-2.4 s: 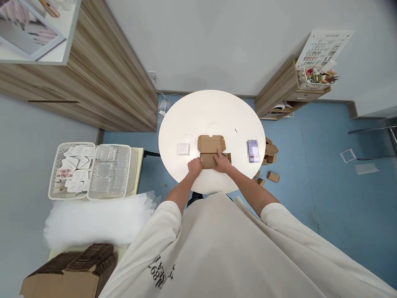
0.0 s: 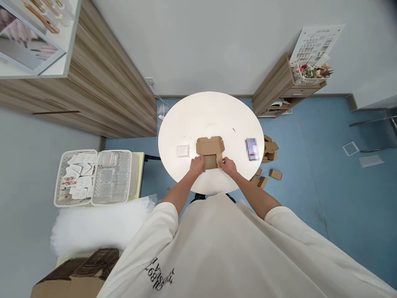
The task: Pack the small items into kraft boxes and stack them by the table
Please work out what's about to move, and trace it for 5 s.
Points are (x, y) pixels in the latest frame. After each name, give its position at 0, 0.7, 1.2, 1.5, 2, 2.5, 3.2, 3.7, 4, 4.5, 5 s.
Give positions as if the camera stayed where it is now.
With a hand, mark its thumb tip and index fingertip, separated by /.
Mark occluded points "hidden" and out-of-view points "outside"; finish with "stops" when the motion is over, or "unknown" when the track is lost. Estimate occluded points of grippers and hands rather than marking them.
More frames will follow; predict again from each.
small white wrapped packet: (183, 151) (183, 151) (183, 151) (183, 151) (183, 151) (183, 151) (187, 149) (209, 160) stops
left hand: (204, 172)/(204, 155) (205, 172)/(204, 156) (204, 172)/(204, 155) (204, 171)/(204, 156) (205, 167)/(202, 155) (182, 152)/(176, 150) (185, 151)/(184, 150) (205, 161)/(205, 159) (210, 162)/(211, 160) (196, 153)/(195, 151) (199, 149)/(200, 150)
right hand: (221, 161)/(222, 161) (223, 160)/(223, 161) (222, 160)/(223, 161) (218, 165)/(219, 156) (217, 167)/(216, 154) (217, 167)/(216, 154) (217, 167)/(216, 154) (217, 167)/(218, 150) (217, 167)/(217, 150) (218, 166)/(218, 151) (221, 148)/(220, 147)

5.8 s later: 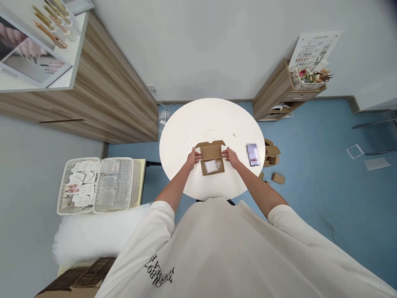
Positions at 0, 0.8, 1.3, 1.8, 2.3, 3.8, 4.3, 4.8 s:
kraft cardboard box: (212, 157) (213, 170) (213, 169) (211, 166) (210, 161) stops
left hand: (194, 146)/(199, 155) (203, 169)/(201, 167) (202, 179)/(204, 173) (204, 176)/(203, 166) (201, 165)/(199, 157) (199, 166)/(200, 158) stops
right hand: (228, 147)/(223, 152) (224, 166)/(223, 163) (225, 175)/(223, 171) (223, 173)/(221, 163) (221, 166)/(222, 156) (222, 164)/(218, 156) stops

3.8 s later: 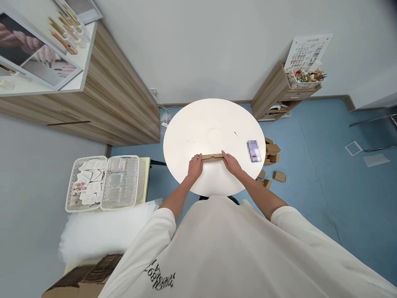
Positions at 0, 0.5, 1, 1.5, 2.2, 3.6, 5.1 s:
kraft cardboard box: (212, 157) (213, 157) (213, 157) (212, 156) (210, 160) (227, 159) hidden
left hand: (202, 162)/(203, 154) (202, 161)/(204, 155) (201, 160)/(204, 154) (200, 166)/(202, 153) (202, 172)/(204, 164) (220, 170)/(219, 159) (296, 169)/(289, 156)
right hand: (224, 160)/(221, 152) (223, 159)/(220, 154) (223, 159)/(221, 154) (219, 163)/(222, 151) (220, 166)/(220, 161) (237, 167)/(239, 159) (307, 170)/(307, 163)

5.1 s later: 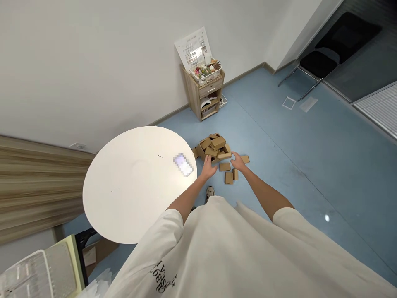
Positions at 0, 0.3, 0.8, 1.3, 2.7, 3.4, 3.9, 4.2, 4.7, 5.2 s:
left hand: (218, 166)/(211, 155) (215, 166)/(208, 155) (196, 173)/(189, 162) (162, 200)/(154, 188) (161, 218)/(156, 207) (162, 215)/(160, 206) (163, 214)/(162, 206) stops
right hand: (231, 161)/(231, 152) (228, 159)/(228, 150) (206, 163)/(206, 155) (177, 183)/(176, 173) (185, 188)/(183, 182) (188, 181)/(188, 179) (189, 181)/(189, 178) (186, 177)/(186, 175) (182, 171)/(181, 170) (182, 170)/(182, 169)

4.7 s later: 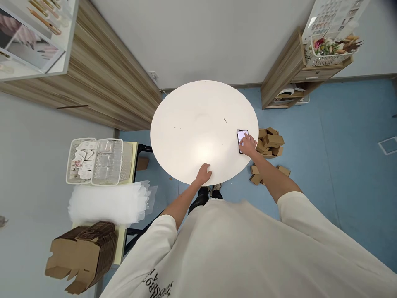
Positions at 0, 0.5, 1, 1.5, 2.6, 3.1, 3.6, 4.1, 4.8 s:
left hand: (211, 171)/(211, 166) (210, 172)/(210, 166) (211, 172)/(210, 166) (211, 172)/(211, 166) (183, 168)/(183, 159) (142, 165)/(143, 157) (111, 168)/(110, 160) (100, 160)/(95, 152) (100, 157)/(95, 150)
right hand: (241, 146)/(241, 145) (241, 146)/(242, 144) (246, 152)/(246, 151) (246, 152)/(245, 151) (203, 161)/(201, 153) (157, 158)/(155, 152) (120, 161)/(117, 154) (105, 153)/(105, 146) (107, 153)/(107, 144)

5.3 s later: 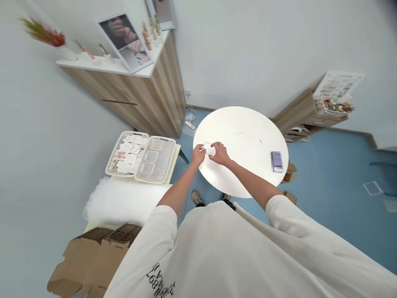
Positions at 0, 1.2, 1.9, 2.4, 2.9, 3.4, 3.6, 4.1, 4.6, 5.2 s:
small clear plastic case: (208, 149) (251, 172) (250, 172) (249, 173) (248, 172) (248, 172) (247, 170) (245, 162) stops
left hand: (204, 150)/(204, 146) (246, 172)/(246, 169) (245, 171)/(243, 169) (245, 172)/(243, 168) (243, 177)/(239, 168) (242, 180)/(239, 173) (243, 180)/(240, 173) (242, 173)/(239, 166) (238, 171)/(234, 165) (213, 170)/(208, 164)
right hand: (210, 156)/(211, 147) (255, 172)/(251, 172) (254, 172)/(249, 172) (254, 173)/(249, 172) (255, 169)/(250, 169) (253, 179)/(251, 176) (251, 179)/(248, 176) (247, 173)/(245, 167) (252, 169)/(249, 165) (225, 164)/(220, 160)

